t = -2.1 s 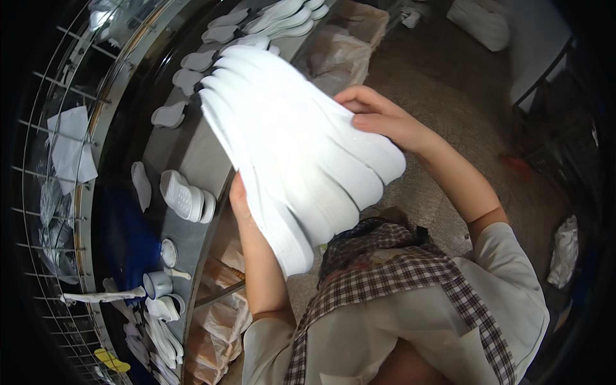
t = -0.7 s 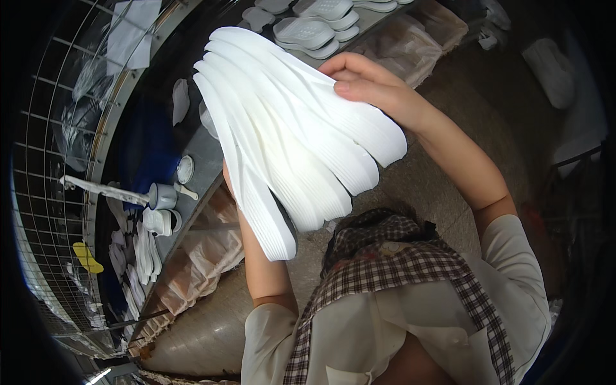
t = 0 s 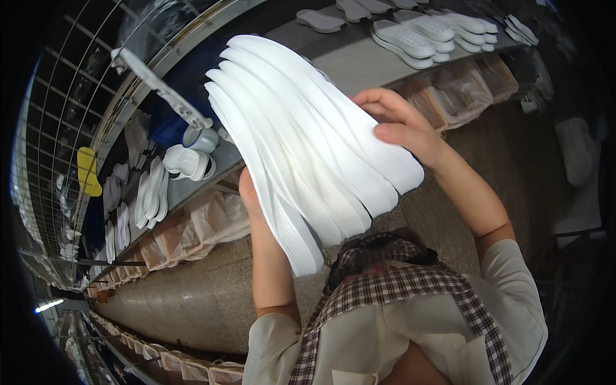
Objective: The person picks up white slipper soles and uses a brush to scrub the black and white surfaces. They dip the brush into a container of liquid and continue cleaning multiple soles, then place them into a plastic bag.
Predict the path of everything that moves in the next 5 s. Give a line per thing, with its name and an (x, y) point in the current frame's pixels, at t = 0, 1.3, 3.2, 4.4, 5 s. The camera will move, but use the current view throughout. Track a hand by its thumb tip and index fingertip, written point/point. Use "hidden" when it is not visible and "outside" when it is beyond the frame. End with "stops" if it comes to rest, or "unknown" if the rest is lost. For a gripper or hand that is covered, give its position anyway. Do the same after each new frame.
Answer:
stack of white and black soles: (306, 149) (247, 218) (252, 254) (252, 253) (259, 251)
white scrub brush: (233, 140) (233, 140) (199, 125) (213, 263) (226, 244)
left hand: (254, 164)/(275, 145) (265, 195)/(280, 186) (240, 239)/(246, 229) (230, 234)/(237, 221) (235, 232)/(243, 218)
right hand: (375, 131)/(351, 103) (262, 225)/(238, 208) (208, 118)/(208, 117) (230, 252)/(223, 248) (239, 229)/(230, 227)

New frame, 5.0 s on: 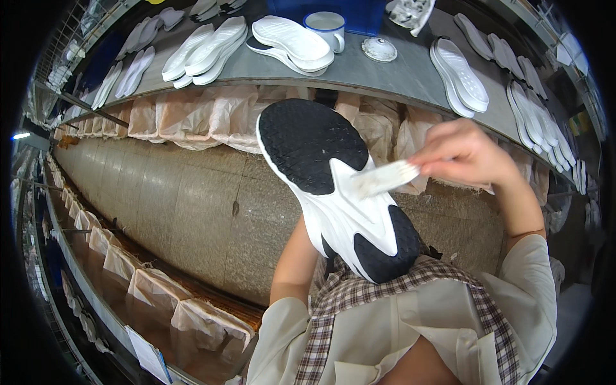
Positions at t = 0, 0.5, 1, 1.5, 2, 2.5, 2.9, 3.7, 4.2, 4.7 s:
stack of white and black soles: (335, 193) (335, 192) (324, 193) (312, 199) (350, 168) (365, 162) (361, 167) (349, 166) (348, 156) (347, 155)
white sole with black tread: hidden hidden hidden hidden hidden (489, 72) (475, 69) stops
white scrub brush: (385, 179) (401, 175) (397, 74) (358, 56) (364, 59) stops
left hand: (321, 155)/(337, 145) (320, 152)/(336, 143) (317, 151)/(333, 142) (307, 168)/(322, 159) (340, 154)/(355, 148) (368, 143)/(382, 137) (366, 137)/(387, 126) (353, 130)/(374, 120) (354, 126)/(374, 116) (349, 128)/(369, 117)
right hand: (424, 176)/(413, 166) (439, 170)/(429, 157) (411, 91)/(406, 87) (362, 71)/(365, 64) (407, 237)/(424, 184) (515, 107)/(496, 95) (497, 84)/(478, 81) (498, 112)/(495, 124) (415, 255)/(426, 204) (514, 146)/(486, 124)

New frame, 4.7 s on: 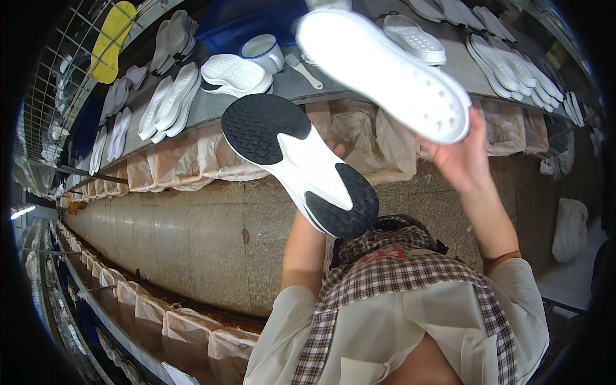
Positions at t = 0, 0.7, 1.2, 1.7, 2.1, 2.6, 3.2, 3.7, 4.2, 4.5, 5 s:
stack of white and black soles: (300, 168) (292, 174) (305, 161) (309, 163) (279, 197) (274, 216) (257, 217) (257, 215) (255, 215) (270, 213) (294, 214)
white sole with black tread: (383, 75) (419, 27) (414, 29) stops
off-white sole with black tread: hidden hidden hidden hidden (319, 123) (277, 162) (252, 169) (257, 158) (242, 159) (251, 154) (245, 153)
thin red paintbrush: hidden hidden hidden hidden hidden hidden hidden hidden hidden (407, 133) (326, 171)
left hand: (293, 144)/(313, 126) (283, 142)/(302, 124) (295, 145)/(317, 131) (311, 145)/(333, 135) (276, 171)/(292, 156) (264, 187)/(277, 183) (239, 201)/(249, 188) (244, 190)/(257, 177) (243, 201)/(253, 177) (256, 198)/(269, 176) (302, 202)/(304, 194)
right hand: (467, 105)/(430, 92) (454, 21)/(433, 28) (459, 41)/(455, 46) (377, 196)/(367, 139) (386, 133)/(349, 135) (329, 146)/(316, 146) (361, 243)/(363, 244) (366, 235)/(366, 231) (380, 214)/(385, 210) (399, 145)/(398, 135) (324, 170)/(323, 168)

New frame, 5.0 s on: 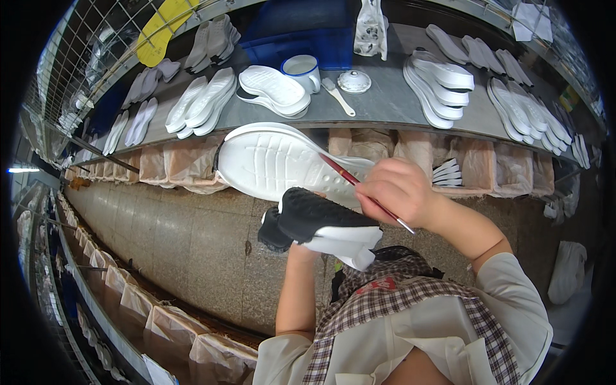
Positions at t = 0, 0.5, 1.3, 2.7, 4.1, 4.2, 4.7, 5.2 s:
stack of white and black soles: (320, 229) (285, 249) (267, 238) (237, 232) (300, 188) (304, 186) (314, 170) (325, 168)
off-white sole with black tread: (289, 164) (291, 196) (278, 175) (273, 82) stops
thin red paintbrush: (364, 191) (395, 174) (381, 184) (358, 167) (404, 250) hidden hidden hidden
left hand: (330, 219)/(332, 211) (276, 202)/(289, 183) (258, 210)/(270, 199) (231, 199)/(237, 181) (280, 165)/(311, 147) (285, 162)/(311, 146) (303, 145)/(320, 136) (312, 145)/(329, 132)
right hand: (362, 190)/(363, 188) (380, 224)/(373, 177) (359, 198)/(361, 181) (371, 168)/(350, 161) (399, 263)/(388, 260) (398, 262)/(389, 259) (385, 249)/(380, 246) (393, 217)/(380, 173)

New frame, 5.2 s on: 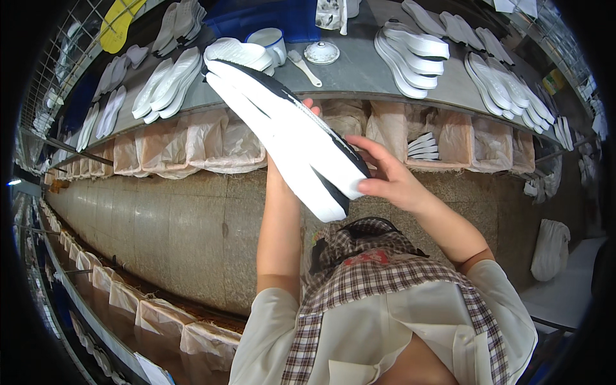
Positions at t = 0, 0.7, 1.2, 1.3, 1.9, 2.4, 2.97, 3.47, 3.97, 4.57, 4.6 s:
stack of white and black soles: (289, 138) (245, 181) (239, 172) (239, 173) (237, 178) (256, 176) (269, 184) (233, 203) (230, 206) (227, 210) (227, 209)
white scrub brush: (305, 67) (303, 64) (303, 30) (285, 28) (274, 33) (262, 158) (269, 174) (327, 128) (323, 160) (351, 116) (356, 116)
left hand: (275, 115)/(294, 102) (234, 164)/(260, 137) (232, 155)/(253, 131) (232, 160)/(252, 134) (232, 161)/(252, 140) (252, 167)/(273, 152) (267, 170)/(292, 153) (220, 181)/(249, 151) (216, 184)/(247, 150) (215, 191)/(237, 156) (216, 193)/(237, 155)
right hand: (362, 185)/(347, 139) (314, 77)/(318, 70) (324, 35)/(323, 32) (303, 28)/(302, 27) (286, 27)/(290, 25) (297, 161)/(283, 147) (308, 175)/(296, 161) (361, 142)/(352, 127) (357, 172)/(346, 154) (362, 152)/(371, 148) (361, 157)/(374, 154)

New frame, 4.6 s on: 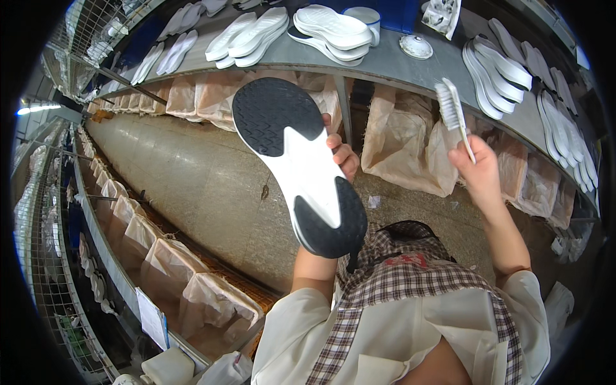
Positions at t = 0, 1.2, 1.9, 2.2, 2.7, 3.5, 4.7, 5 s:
stack of white and black soles: (300, 168) (366, 139) (368, 135) (378, 143) (363, 141) (375, 140) (347, 148) (355, 142)
white sole with black tread: hidden hidden hidden hidden hidden (416, 103) (440, 109) (439, 112)
white scrub brush: (454, 116) (482, 144) (462, 120) (417, 111) (460, 105) (484, 122) (492, 127) (493, 129)
left hand: (294, 149)/(327, 118) (351, 117)/(367, 106) (359, 115)/(369, 109) (372, 116)/(387, 113) (355, 117)/(377, 116) (358, 107)/(376, 102) (342, 117)/(355, 114) (343, 114)/(352, 111)
right hand: (446, 156)/(456, 157) (435, 196)/(450, 155) (445, 174)/(454, 150) (452, 145)/(444, 121) (477, 126)/(475, 113) (452, 163)/(463, 142) (475, 153)/(474, 149) (476, 156)/(475, 154)

